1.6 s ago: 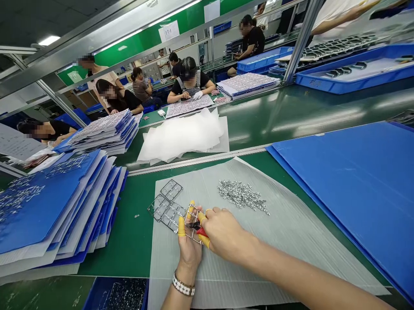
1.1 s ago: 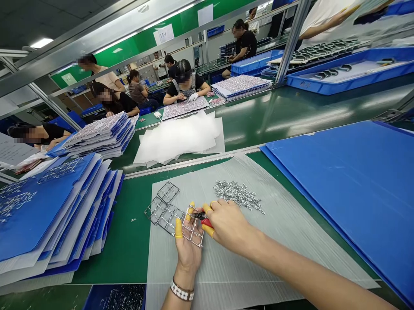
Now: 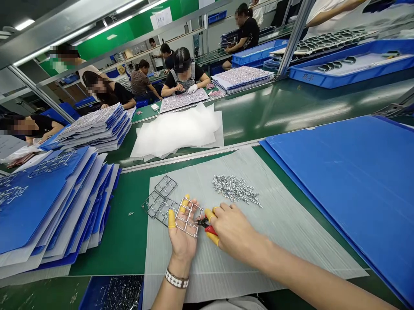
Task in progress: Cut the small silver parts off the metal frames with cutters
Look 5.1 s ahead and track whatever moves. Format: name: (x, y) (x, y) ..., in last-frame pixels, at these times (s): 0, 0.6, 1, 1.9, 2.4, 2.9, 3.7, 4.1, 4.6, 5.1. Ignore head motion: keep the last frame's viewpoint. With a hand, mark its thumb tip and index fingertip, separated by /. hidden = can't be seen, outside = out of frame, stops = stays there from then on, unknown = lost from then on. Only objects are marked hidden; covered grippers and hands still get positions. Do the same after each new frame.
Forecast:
red-handled cutters: (208, 226) (203, 228) (206, 227) (200, 210) (204, 213) (210, 220) (205, 208) (209, 215) (204, 214) (205, 215)
silver metal frame: (188, 217) (191, 218) (186, 217) (199, 228) (210, 245) (219, 246) (197, 227) (195, 224) (194, 223) (191, 222)
left hand: (172, 208)/(187, 198) (174, 210)/(188, 199) (170, 210)/(184, 198) (188, 200)/(206, 205) (188, 208)/(200, 210) (188, 207)/(197, 201) (178, 208)/(192, 200) (173, 208)/(189, 201) (174, 208)/(190, 200) (170, 207)/(187, 199)
right hand: (208, 228)/(212, 222) (207, 232)/(210, 225) (211, 228)/(212, 224) (210, 213)/(203, 211) (206, 218)/(202, 211) (209, 227)/(203, 222) (204, 212)/(202, 204) (210, 217)/(210, 211) (207, 217)/(209, 211) (210, 216)/(211, 213)

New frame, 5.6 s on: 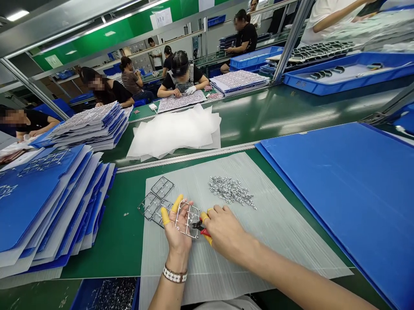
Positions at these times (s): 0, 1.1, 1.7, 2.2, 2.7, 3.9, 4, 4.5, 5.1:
red-handled cutters: (201, 228) (204, 216) (212, 210) (212, 213) (174, 201) (218, 206) (220, 208) (230, 213) (211, 216)
silver metal frame: (188, 219) (189, 219) (171, 224) hidden hidden hidden hidden hidden hidden
left hand: (164, 206)/(181, 197) (166, 205)/(182, 197) (151, 213)/(161, 202) unknown
right hand: (208, 229)/(208, 225) (209, 216)/(209, 212) (214, 214)/(211, 208) (209, 216)/(206, 209) (176, 205)/(175, 202) (209, 208)/(208, 204) (212, 210)/(210, 207) (229, 216)/(224, 212) (216, 220)/(217, 217)

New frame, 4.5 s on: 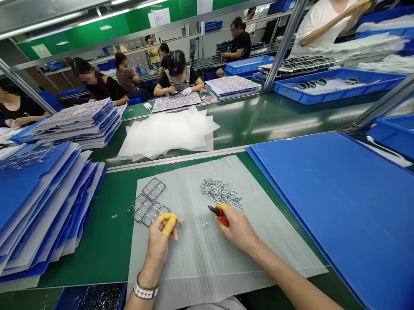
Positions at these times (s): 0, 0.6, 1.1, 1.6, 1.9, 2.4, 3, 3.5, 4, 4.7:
red-handled cutters: (219, 215) (200, 218) (207, 219) (211, 211) (210, 209) (201, 213) (204, 217) (204, 223) (205, 225) (211, 219)
small silver part: (182, 221) (184, 221) (182, 220) (181, 221) (184, 217) (189, 215) (185, 217) (187, 221) stops
left hand: (175, 218)/(175, 217) (183, 228)/(179, 224) (181, 226)/(177, 221) (179, 222)/(175, 219) (181, 216)/(179, 214) (187, 216)/(183, 213) (183, 219)/(179, 216) (185, 224)/(183, 220) (185, 226)/(185, 223) (188, 221)/(184, 218)
right hand: (218, 218)/(214, 214) (205, 222)/(207, 219) (214, 225)/(211, 221) (202, 215)/(204, 210) (200, 213)/(203, 208) (192, 215)/(192, 208) (203, 221)/(201, 215) (207, 225)/(204, 221) (209, 227)/(203, 221) (212, 224)/(212, 225)

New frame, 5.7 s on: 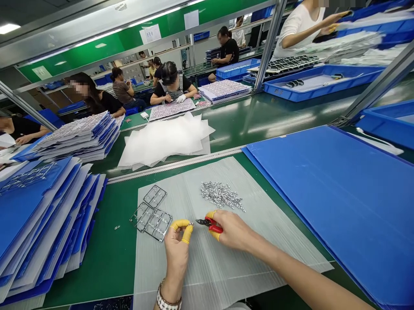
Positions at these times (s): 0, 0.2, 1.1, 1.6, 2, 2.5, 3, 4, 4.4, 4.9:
red-handled cutters: (211, 225) (210, 227) (213, 230) (212, 216) (206, 214) (217, 211) (212, 223) (215, 216) (205, 211) (216, 213)
left hand: (190, 225)/(187, 222) (191, 228)/(190, 225) (195, 234)/(194, 231) (191, 226)/(187, 223) (196, 223)/(192, 220) (196, 221)/(193, 218) (197, 225)/(193, 220) (196, 225)/(194, 221) (198, 224)/(196, 221) (184, 229)/(186, 223)
right hand: (215, 228)/(214, 229) (216, 230)/(213, 229) (221, 232)/(217, 233) (207, 223)/(206, 221) (202, 222)/(199, 216) (221, 215)/(218, 213) (217, 226)/(212, 222) (213, 222)/(213, 221) (199, 218)/(202, 218) (216, 215)/(211, 211)

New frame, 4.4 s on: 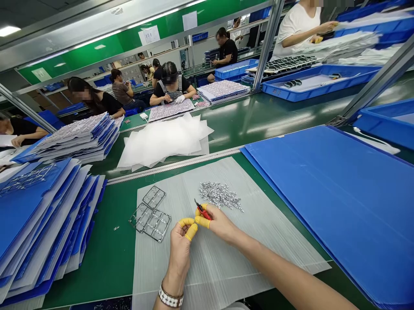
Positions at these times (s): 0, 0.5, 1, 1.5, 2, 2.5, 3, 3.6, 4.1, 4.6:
red-handled cutters: (203, 211) (215, 213) (215, 213) (192, 225) (194, 221) (196, 215) (198, 216) (196, 214) (207, 220) (206, 226)
small silver part: hidden hidden hidden (185, 230) (183, 222) (185, 220) (186, 222) (189, 224) (189, 222) (192, 225)
left hand: (196, 224)/(194, 221) (183, 230)/(185, 223) (181, 230)/(185, 231) (181, 232)/(183, 232) (182, 225)/(179, 219) (183, 222)/(183, 219) (184, 223)/(183, 221) (191, 227)/(193, 227) (188, 225)/(187, 220) (190, 227)/(190, 224)
right hand: (198, 218)/(200, 218) (215, 216)/(209, 211) (215, 216)/(210, 209) (192, 230)/(186, 225) (187, 225)/(186, 219) (185, 220)/(188, 214) (187, 219)/(189, 214) (187, 221)/(190, 218) (211, 223)/(208, 223) (213, 227)/(205, 223)

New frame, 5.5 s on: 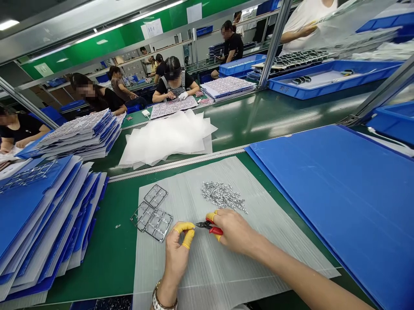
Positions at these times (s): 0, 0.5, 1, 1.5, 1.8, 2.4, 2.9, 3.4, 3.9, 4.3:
red-handled cutters: (211, 226) (211, 226) (208, 224) (225, 201) (218, 210) (221, 216) (197, 241) (203, 233) (192, 225) (185, 224)
silver metal frame: (158, 224) (158, 224) (158, 224) (158, 224) (160, 226) (133, 212) (149, 229) (150, 232) (174, 235) (173, 234)
left hand: (193, 231)/(194, 227) (192, 228)/(191, 224) (203, 235)/(202, 232) (145, 225)/(149, 224) (145, 235)/(163, 212) (125, 221)/(134, 195) (132, 225)/(142, 209) (131, 226)/(148, 209) (157, 222)/(175, 212) (154, 224)/(174, 213)
right hand: (219, 229)/(212, 227) (217, 229)/(215, 231) (205, 228)/(200, 224) (222, 204)/(221, 199) (216, 212)/(212, 205) (221, 219)/(213, 210) (201, 242)/(197, 238) (205, 236)/(198, 226) (189, 231)/(193, 224) (185, 229)/(190, 222)

